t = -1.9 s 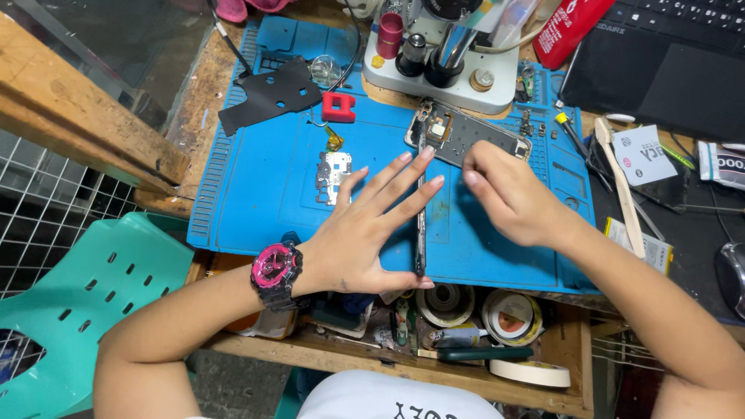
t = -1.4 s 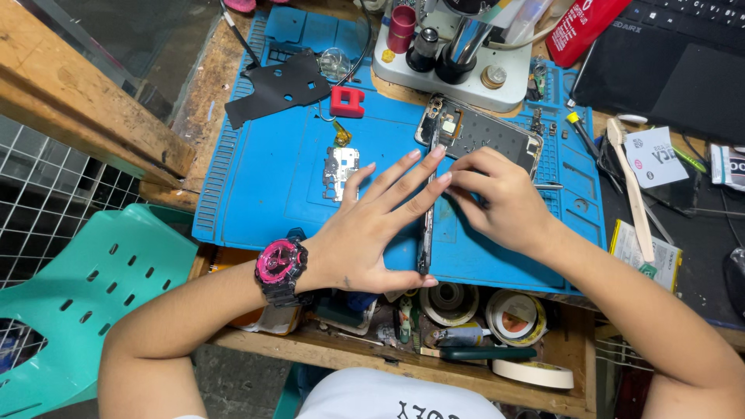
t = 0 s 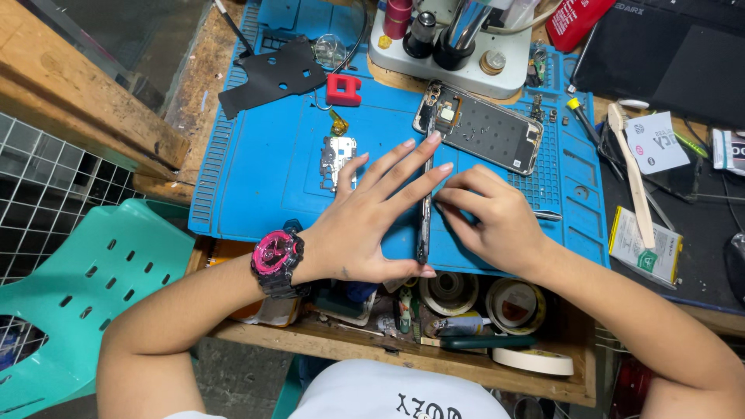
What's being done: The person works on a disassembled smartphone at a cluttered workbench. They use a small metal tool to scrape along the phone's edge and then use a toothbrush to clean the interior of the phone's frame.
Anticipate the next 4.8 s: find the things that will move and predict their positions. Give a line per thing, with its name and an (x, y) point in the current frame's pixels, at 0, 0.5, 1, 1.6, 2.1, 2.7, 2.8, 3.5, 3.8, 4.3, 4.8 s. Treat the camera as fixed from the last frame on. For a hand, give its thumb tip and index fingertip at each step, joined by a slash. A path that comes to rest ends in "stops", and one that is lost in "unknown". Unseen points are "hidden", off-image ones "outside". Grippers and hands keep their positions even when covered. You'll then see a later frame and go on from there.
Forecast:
thin metal scraping tool: (540, 214) (536, 213) (536, 216) (536, 215) (533, 217) (538, 255) (544, 240) (535, 243) (542, 247) (536, 272) hidden
right hand: (442, 210)/(439, 195) (441, 210)/(435, 196) (442, 208)/(438, 191) (440, 206)/(437, 191) (439, 213)/(436, 200) (442, 261)/(433, 246) (442, 238)/(437, 224) (439, 240)/(433, 224) (443, 250)/(436, 239) (434, 274)/(432, 265) (447, 227)/(442, 218)

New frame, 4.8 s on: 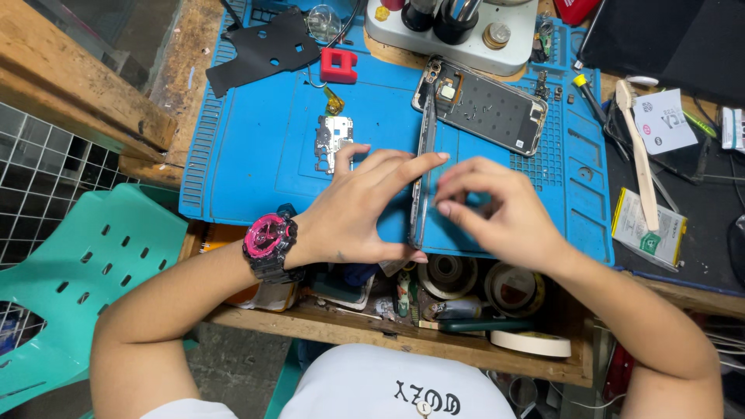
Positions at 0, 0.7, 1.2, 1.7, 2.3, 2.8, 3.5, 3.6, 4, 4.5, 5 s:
black smartphone frame: (423, 175) (421, 178) (406, 157) (409, 159) (422, 163) (432, 162) stops
thin metal scraping tool: hidden hidden hidden (538, 185) (536, 187) (532, 185) (532, 190) (532, 190) (530, 192) (532, 195) (527, 199)
left hand: (423, 267)/(442, 155) (414, 204)/(381, 98) (414, 236)/(384, 110) (418, 241)/(400, 117) (415, 242)/(409, 127) (416, 240)/(420, 139) stops
right hand: (447, 210)/(443, 201) (431, 180)/(427, 162) (442, 184)/(444, 160) (444, 188)/(434, 174) (443, 186)/(434, 173) (450, 193)/(439, 181) (443, 192)/(439, 174) (444, 192)/(439, 174) (441, 197)/(435, 177) (435, 194)/(435, 169) (438, 203)/(430, 174)

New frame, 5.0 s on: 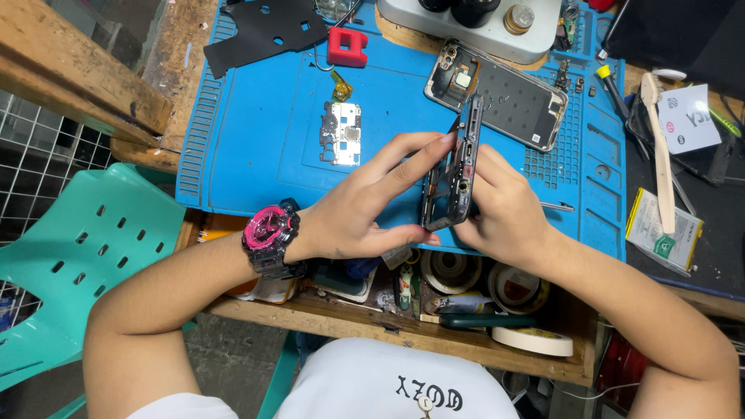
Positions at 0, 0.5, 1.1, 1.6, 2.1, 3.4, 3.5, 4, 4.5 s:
left hand: (428, 240)/(444, 143) (428, 241)/(444, 143) (425, 238)/(430, 120) (426, 237)/(443, 126) stops
right hand: (451, 204)/(445, 174) (450, 192)/(451, 167) (451, 208)/(446, 188) (450, 185)/(448, 157) (449, 190)/(450, 164) (446, 194)/(447, 169) (451, 200)/(446, 177) (451, 188)/(445, 159) (452, 191)/(448, 165)

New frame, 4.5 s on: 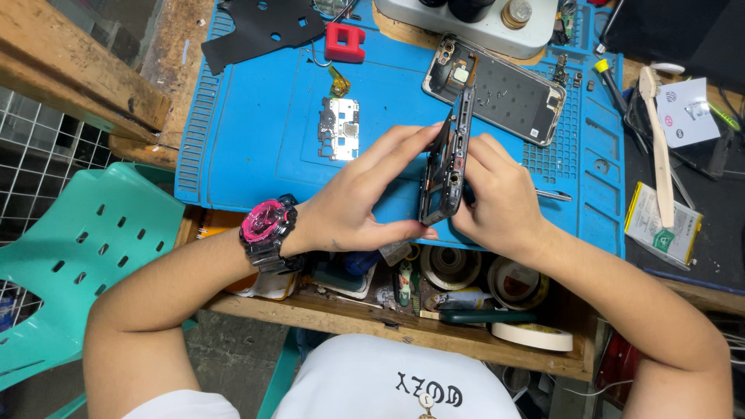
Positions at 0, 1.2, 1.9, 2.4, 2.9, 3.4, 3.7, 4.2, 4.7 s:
black smartphone frame: (448, 159) (444, 160) (443, 161) (442, 160) (441, 160) (441, 160) (441, 159) (438, 157) (433, 158)
thin metal scraping tool: (544, 194) (542, 197) (547, 198) (550, 197) (548, 199) (547, 200) (548, 201) (547, 203) (543, 226)
right hand: (450, 188)/(446, 162) (450, 187)/(446, 166) (450, 196)/(442, 171) (450, 184)/(450, 170) (449, 183)/(448, 168) (448, 184)/(448, 168) (449, 184)/(447, 169) (447, 187)/(446, 175) (441, 212)/(441, 202)

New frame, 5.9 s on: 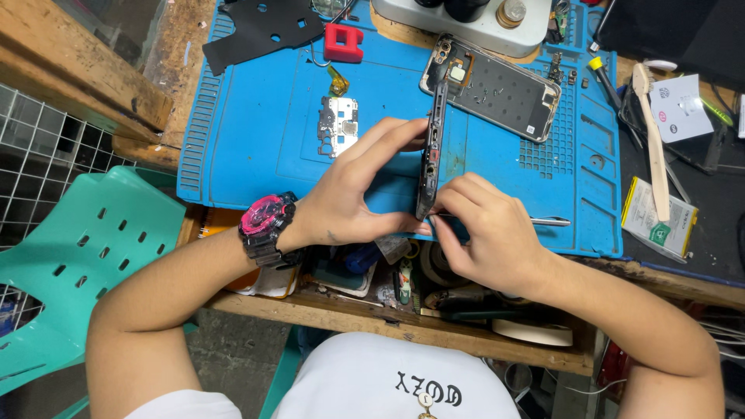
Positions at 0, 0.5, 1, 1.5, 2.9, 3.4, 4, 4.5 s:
black smartphone frame: (432, 151) (430, 147) (429, 147) (427, 146) (431, 149) (421, 149) (422, 148) (411, 148)
thin metal scraping tool: (539, 221) (543, 210) (540, 210) (541, 221) (537, 225) (567, 208) (600, 194) (545, 194)
right hand: (437, 221)/(438, 211) (442, 204)/(441, 193) (441, 205)/(441, 194) (437, 221)/(436, 213) (435, 219)/(438, 208) (467, 195)/(463, 186) (489, 221)/(472, 212) (437, 202)/(434, 190)

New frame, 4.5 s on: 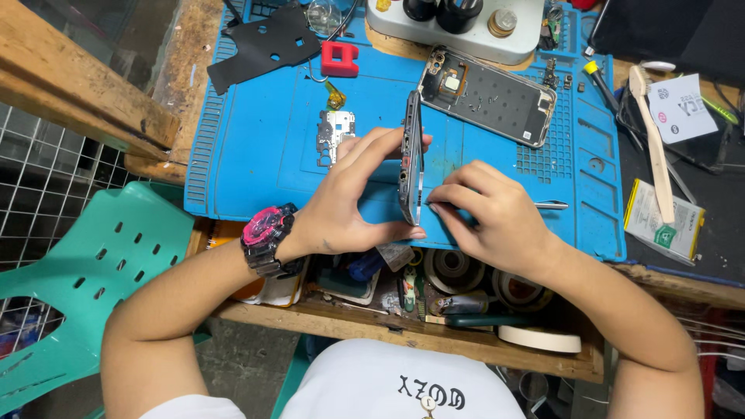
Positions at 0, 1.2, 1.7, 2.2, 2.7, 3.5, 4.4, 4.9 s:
black smartphone frame: (412, 158) (425, 162) (428, 163) (407, 239) (419, 261) (423, 267) (423, 263) (423, 255)
thin metal scraping tool: (541, 205) (537, 213) (530, 235) (550, 218) (547, 221) (558, 227) (551, 219) (545, 214)
left hand: (420, 241)/(423, 135) (421, 246)/(425, 134) (421, 243)/(424, 135) (420, 246)/(433, 180) (421, 240)/(428, 247) (419, 245)/(422, 259) (415, 241)/(419, 255) (417, 235)/(421, 251)
right hand: (436, 211)/(433, 199) (437, 219)/(435, 208) (428, 240)/(429, 231) (448, 216)/(448, 204) (452, 216)/(449, 200) (456, 214)/(455, 203) (449, 221)/(449, 205) (450, 224)/(449, 206)

